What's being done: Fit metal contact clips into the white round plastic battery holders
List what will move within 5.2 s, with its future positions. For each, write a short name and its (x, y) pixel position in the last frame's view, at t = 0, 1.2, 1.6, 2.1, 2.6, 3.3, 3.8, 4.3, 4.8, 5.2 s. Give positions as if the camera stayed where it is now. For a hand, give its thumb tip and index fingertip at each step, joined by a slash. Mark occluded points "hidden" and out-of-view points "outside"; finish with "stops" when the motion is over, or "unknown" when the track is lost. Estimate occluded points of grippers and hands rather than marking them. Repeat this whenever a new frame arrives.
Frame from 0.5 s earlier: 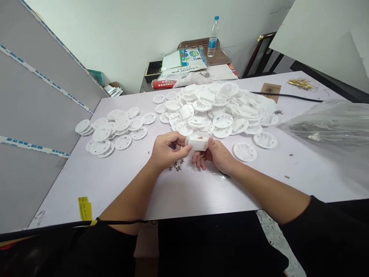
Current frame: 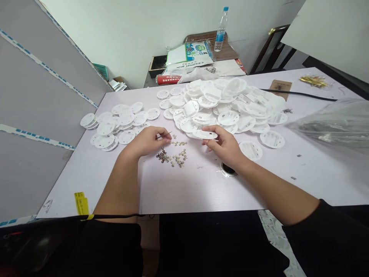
white round plastic battery holder: (205, 134) (203, 136) (203, 137) (198, 143) (200, 142) (200, 143) (201, 142) (201, 142) (202, 143) (204, 148)
thin metal pick tool: (164, 138) (162, 140) (164, 141) (180, 132) (187, 137) (186, 136) (188, 135) (184, 136) stops
small metal contact clip: hidden hidden (164, 145) (187, 139) (192, 139) (193, 141) (194, 141) (192, 142) (191, 145) (193, 150)
left hand: (171, 141)/(170, 141) (160, 149)/(161, 149) (162, 149)/(162, 149) (188, 139)/(186, 137) (190, 140)/(188, 142) (193, 142)/(188, 146) (193, 142)/(189, 142) (193, 142)/(189, 142) (192, 146)/(184, 144) (194, 151)/(187, 146)
right hand: (202, 140)/(202, 131) (201, 143)/(200, 131) (201, 143)/(200, 131) (201, 152)/(194, 136) (203, 151)/(195, 136) (204, 151)/(196, 137) (204, 151)/(197, 138) (204, 152)/(198, 138) (204, 155)/(200, 139) (205, 160)/(205, 148)

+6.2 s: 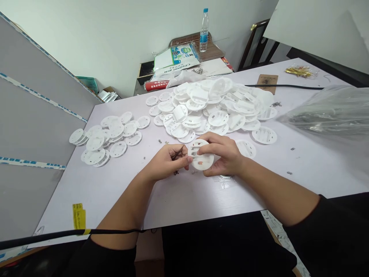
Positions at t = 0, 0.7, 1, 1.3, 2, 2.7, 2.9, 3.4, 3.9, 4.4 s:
white round plastic battery holder: (201, 155) (199, 154) (199, 155) (199, 155) (199, 152) (195, 143) (194, 147) (194, 151) hidden hidden
thin metal pick tool: (180, 155) (193, 158) (193, 157) (193, 157) (194, 158) (179, 148) (177, 145) (174, 147) (112, 130) (133, 138)
left hand: (194, 159)/(184, 163) (185, 158)/(190, 160) (186, 158)/(190, 161) (185, 157)/(190, 161) (183, 161)/(188, 163) (191, 153)/(186, 150) (189, 153)/(184, 150) (189, 154)/(180, 156) (121, 121)/(119, 123) (142, 137)/(142, 135)
right hand: (199, 166)/(198, 156) (204, 160)/(204, 157) (203, 161)/(205, 158) (203, 160)/(205, 158) (203, 163)/(203, 161) (194, 144)/(194, 146) (195, 145)/(203, 156) (192, 155)/(210, 158) (195, 147)/(205, 155) (203, 149)/(208, 154)

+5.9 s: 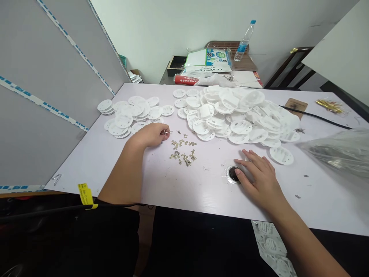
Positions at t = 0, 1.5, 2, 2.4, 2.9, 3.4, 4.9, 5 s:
thin metal pick tool: (167, 133) (170, 136) (176, 143) (173, 137) (181, 140) (192, 147) (184, 139) (183, 135)
left hand: (168, 139)/(167, 139) (173, 142)/(174, 141) (174, 153)/(175, 152) (176, 144)/(174, 145) (187, 149)/(186, 145) (192, 161)/(190, 154) (185, 138)/(187, 142) (183, 135)/(186, 138)
right hand: (238, 171)/(236, 163) (238, 172)/(236, 164) (237, 171)/(235, 164) (238, 171)/(235, 164) (238, 171)/(236, 165) (212, 185)/(204, 169) (210, 172)/(202, 163) (208, 165)/(201, 155)

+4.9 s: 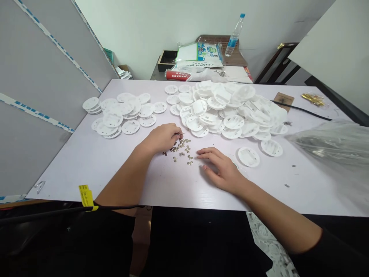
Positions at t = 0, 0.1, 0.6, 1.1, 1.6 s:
thin metal pick tool: (178, 136) (176, 133) (181, 123) (179, 118) hidden
left hand: (178, 135)/(181, 139) (177, 132)/(179, 136) (178, 127)/(185, 122) (176, 125)/(183, 116) (178, 126)/(181, 122)
right hand: (204, 168)/(196, 159) (202, 161)/(195, 152) (196, 151)/(194, 138) (199, 148)/(195, 135) (198, 147)/(193, 139)

